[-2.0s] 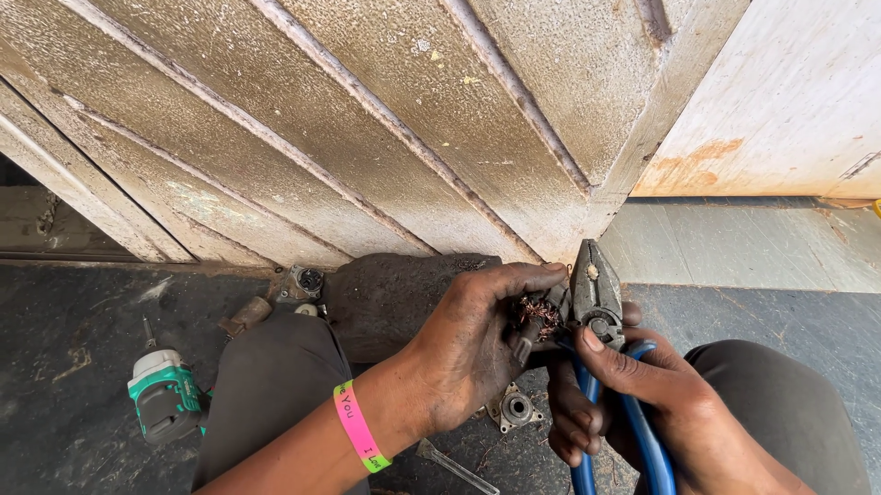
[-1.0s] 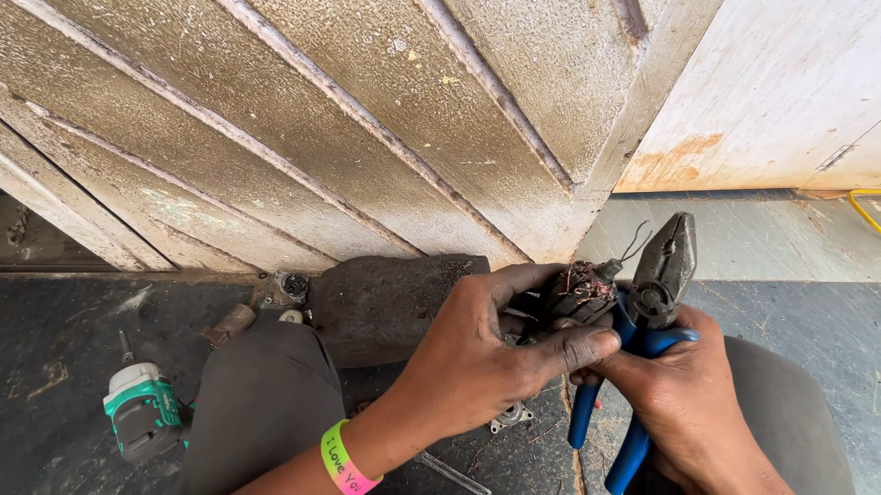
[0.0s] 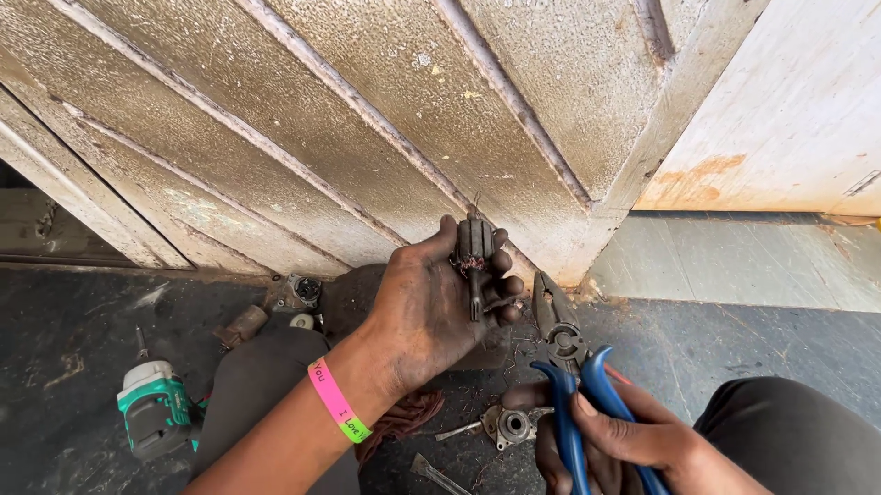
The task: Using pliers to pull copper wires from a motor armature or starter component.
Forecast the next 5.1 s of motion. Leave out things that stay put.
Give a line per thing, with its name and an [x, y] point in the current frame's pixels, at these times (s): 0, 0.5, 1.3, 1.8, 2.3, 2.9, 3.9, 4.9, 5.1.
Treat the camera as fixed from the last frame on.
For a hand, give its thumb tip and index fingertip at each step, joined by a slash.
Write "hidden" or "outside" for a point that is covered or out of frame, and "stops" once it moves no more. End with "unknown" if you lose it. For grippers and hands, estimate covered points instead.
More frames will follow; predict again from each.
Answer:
motor armature with copper wires: [474, 250] [456, 228] [409, 280] [313, 309] [278, 329] [282, 342] [311, 328] [420, 333] [427, 336]
blue-handled pliers: [574, 374] [617, 336] outside outside outside outside outside outside outside
left hand: [447, 216]/[501, 243] [478, 212]/[483, 225] [488, 296]/[441, 333] [382, 310]/[350, 358] [318, 299]/[320, 309] [300, 327]/[312, 324] [340, 293]/[355, 303] [465, 315]/[454, 335] [472, 327]/[456, 349]
right hand: [576, 408]/[529, 394] [628, 346]/[572, 340] outside outside outside outside outside outside outside

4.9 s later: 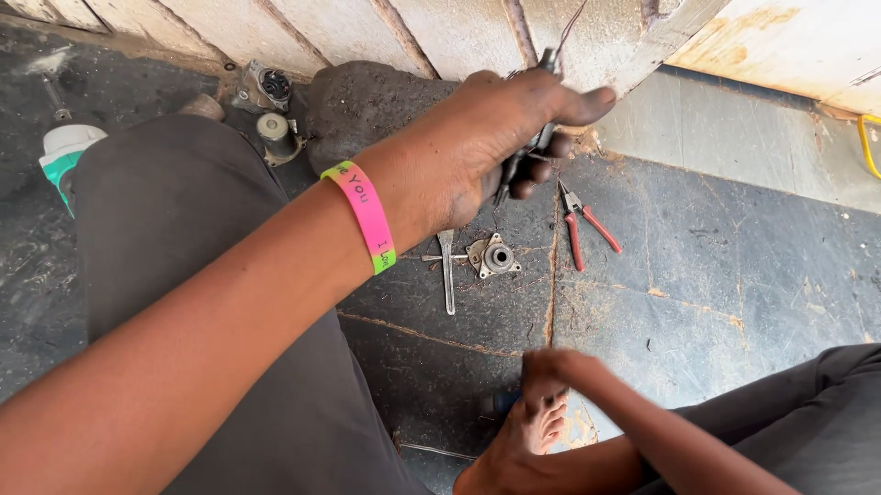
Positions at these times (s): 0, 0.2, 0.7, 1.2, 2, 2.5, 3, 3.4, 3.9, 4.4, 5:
motor armature with copper wires: [531, 131] [536, 136] [519, 147] [521, 148] [509, 124] [506, 134] [516, 136] [525, 127] [531, 140] [548, 123] [607, 65]
blue-handled pliers: [504, 403] [520, 365] [528, 365] [535, 364] [609, 306] [627, 332] [629, 331] [674, 323] [648, 313] [583, 255] [731, 115]
left hand: [614, 105]/[575, 137] [604, 127]/[573, 156] [586, 123]/[559, 147] [589, 120]/[567, 149] [567, 134]/[540, 148] [560, 139]/[542, 158] [579, 123]/[566, 149] [589, 90]/[564, 114] [594, 114]/[576, 135] [607, 167]/[550, 129] [646, 75]/[613, 79]
right hand: [525, 375]/[545, 368] [554, 373]/[561, 363] [583, 341]/[594, 315] [549, 378]/[563, 369] [609, 328]/[628, 317] [632, 351]/[650, 341] [637, 352]/[652, 336] [687, 350]/[700, 339] [654, 341]/[672, 334] [587, 290]/[590, 262] [714, 85]/[677, 98]

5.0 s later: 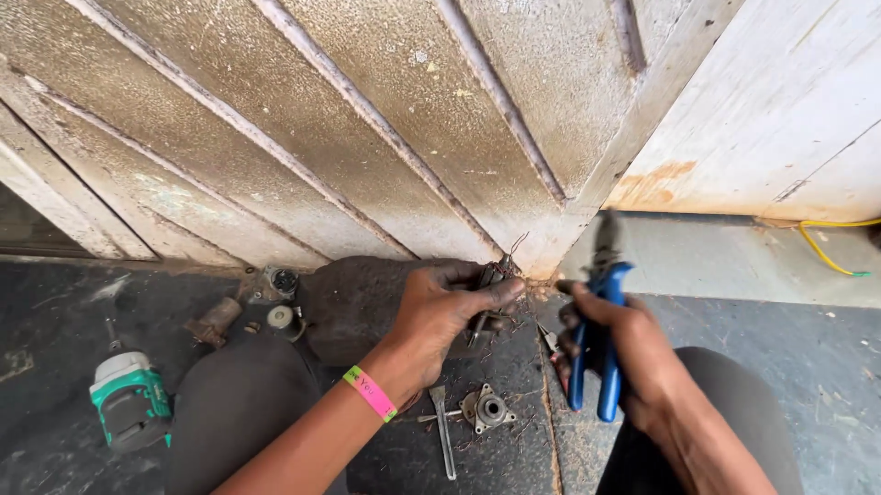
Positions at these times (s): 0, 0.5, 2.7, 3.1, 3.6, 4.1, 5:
motor armature with copper wires: [497, 285] [451, 293] [447, 324] [486, 304] [446, 265] [428, 257] [446, 259]
blue-handled pliers: [603, 302] [476, 293] [433, 361] [468, 348] [600, 306] [493, 365] [499, 368]
left hand: [521, 293]/[508, 289] [466, 245]/[464, 279] [458, 292]/[458, 327] [472, 278]/[486, 304] [462, 261]/[460, 267] [467, 262]/[443, 253] [474, 267]/[456, 232]
right hand: [581, 286]/[565, 290] [451, 311]/[468, 315] unknown

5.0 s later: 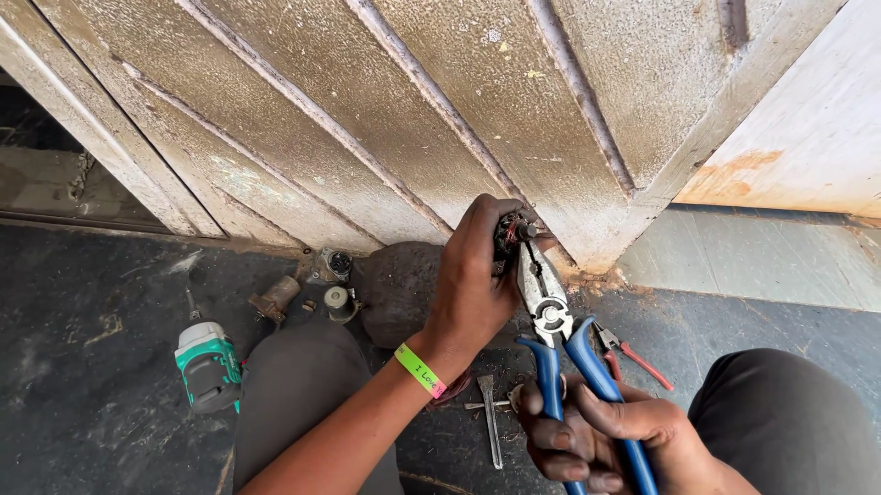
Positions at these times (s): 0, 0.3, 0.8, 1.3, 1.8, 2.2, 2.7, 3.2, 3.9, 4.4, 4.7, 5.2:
motor armature with copper wires: [509, 238] [517, 247] [515, 265] [523, 272] [518, 261] [499, 258] [520, 276] [521, 277] [525, 266] [529, 267] [544, 279] [520, 278]
blue-handled pliers: [563, 357] [576, 352] [570, 354] [616, 317] [609, 327] [596, 362] [582, 360] [583, 367] [586, 333] [605, 359] [639, 351] [657, 334]
left hand: [539, 248]/[522, 210] [532, 270]/[519, 223] [516, 286]/[506, 264] [560, 290]/[535, 287] [554, 276]/[542, 251] [527, 286]/[518, 253] [528, 293]/[524, 263] [528, 292]/[527, 263] [548, 279]/[532, 261] [559, 302]/[580, 279] [594, 317]/[611, 292] [563, 292]/[555, 286]
right hand: [594, 397]/[533, 395] [579, 385]/[560, 387] [558, 375]/[572, 405] [598, 329]/[603, 362] [604, 334]/[580, 343] [620, 390]/[559, 369] [575, 384]/[570, 393] [582, 388]/[571, 398] [575, 364]/[583, 364] [620, 374]/[583, 388] [686, 390]/[619, 392] [653, 343]/[620, 339]

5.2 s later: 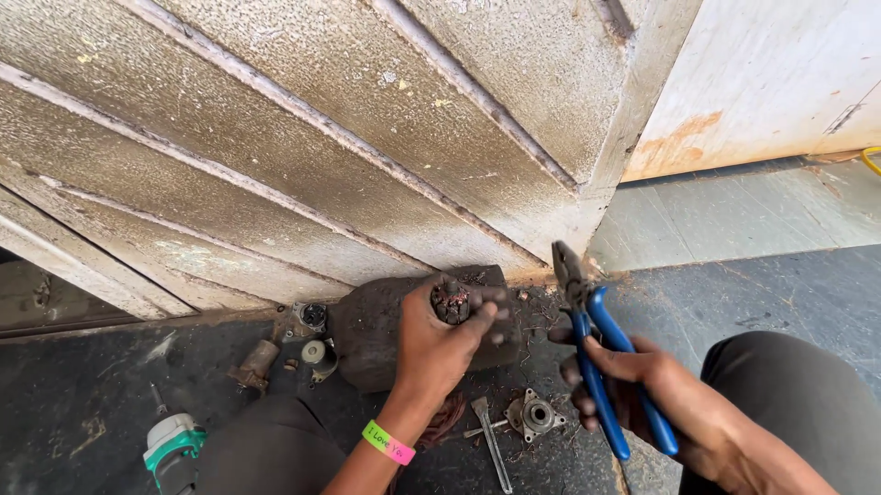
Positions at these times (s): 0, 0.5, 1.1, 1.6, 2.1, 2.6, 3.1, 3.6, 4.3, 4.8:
motor armature with copper wires: [452, 301] [455, 288] [459, 285] [466, 278] [472, 287] [439, 296] [458, 297] [437, 283] [442, 315] [432, 317]
blue-handled pliers: [595, 330] [563, 366] [537, 378] [534, 379] [534, 368] [563, 367] [546, 387] [545, 375] [548, 400] [543, 415]
left hand: [497, 307]/[486, 302] [497, 296]/[488, 287] [508, 287]/[480, 287] [506, 291]/[482, 287] [503, 308]/[485, 299] [485, 324]/[478, 296] [471, 320]/[475, 296] [466, 318]/[448, 279] [399, 248]/[471, 301] [403, 250]/[453, 321]
right hand: [590, 340]/[564, 341] [590, 379]/[535, 362] [576, 388]/[502, 401] [543, 411]/[517, 398] [532, 409]/[546, 382] [581, 380]/[556, 368] [569, 406]/[507, 404] [549, 419]/[555, 411] [570, 434]/[525, 419] [561, 445]/[562, 466]

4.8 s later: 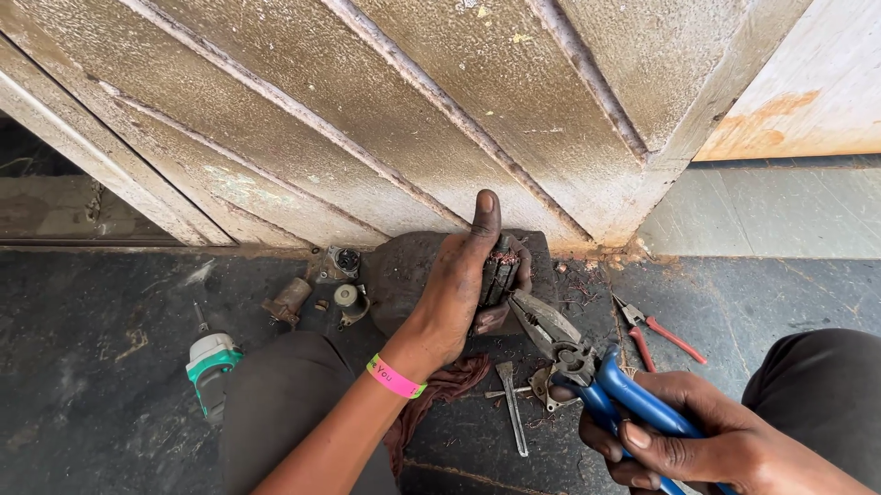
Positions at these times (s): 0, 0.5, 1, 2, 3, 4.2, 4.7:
motor armature with copper wires: [498, 275] [514, 271] [520, 274] [516, 293] [527, 250] [508, 270] [508, 286]
blue-handled pliers: [603, 392] [588, 396] [588, 387] [588, 352] [592, 327] hidden [619, 410]
left hand: [479, 200]/[516, 283] [497, 214]/[529, 286] [525, 228]/[509, 281] [490, 224]/[536, 270] [490, 193]/[511, 265] [478, 236]/[509, 262] [494, 276]/[510, 267]
right hand: [623, 425]/[617, 445] [625, 436]/[569, 427] [607, 419]/[580, 413] [589, 382]/[591, 326] [583, 359]/[571, 348] unknown

